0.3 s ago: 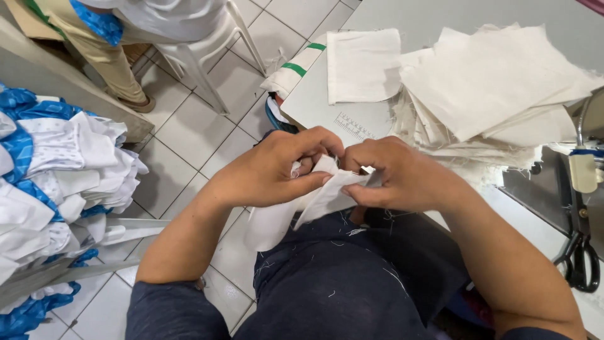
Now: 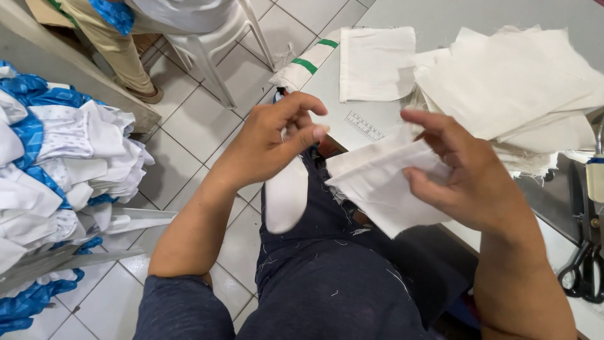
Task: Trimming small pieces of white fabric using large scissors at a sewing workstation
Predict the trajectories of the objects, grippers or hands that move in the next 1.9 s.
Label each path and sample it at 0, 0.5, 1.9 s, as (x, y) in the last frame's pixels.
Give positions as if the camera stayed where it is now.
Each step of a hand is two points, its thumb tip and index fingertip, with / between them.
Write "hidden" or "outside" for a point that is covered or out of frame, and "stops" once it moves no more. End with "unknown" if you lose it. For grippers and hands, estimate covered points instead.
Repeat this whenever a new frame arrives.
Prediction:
white hemmed fabric pocket piece: (389, 185) (327, 210) hidden
left hand: (321, 128)/(322, 119) (325, 134)/(351, 108) outside
right hand: (409, 177)/(402, 136) (340, 180)/(348, 174) (575, 84)/outside

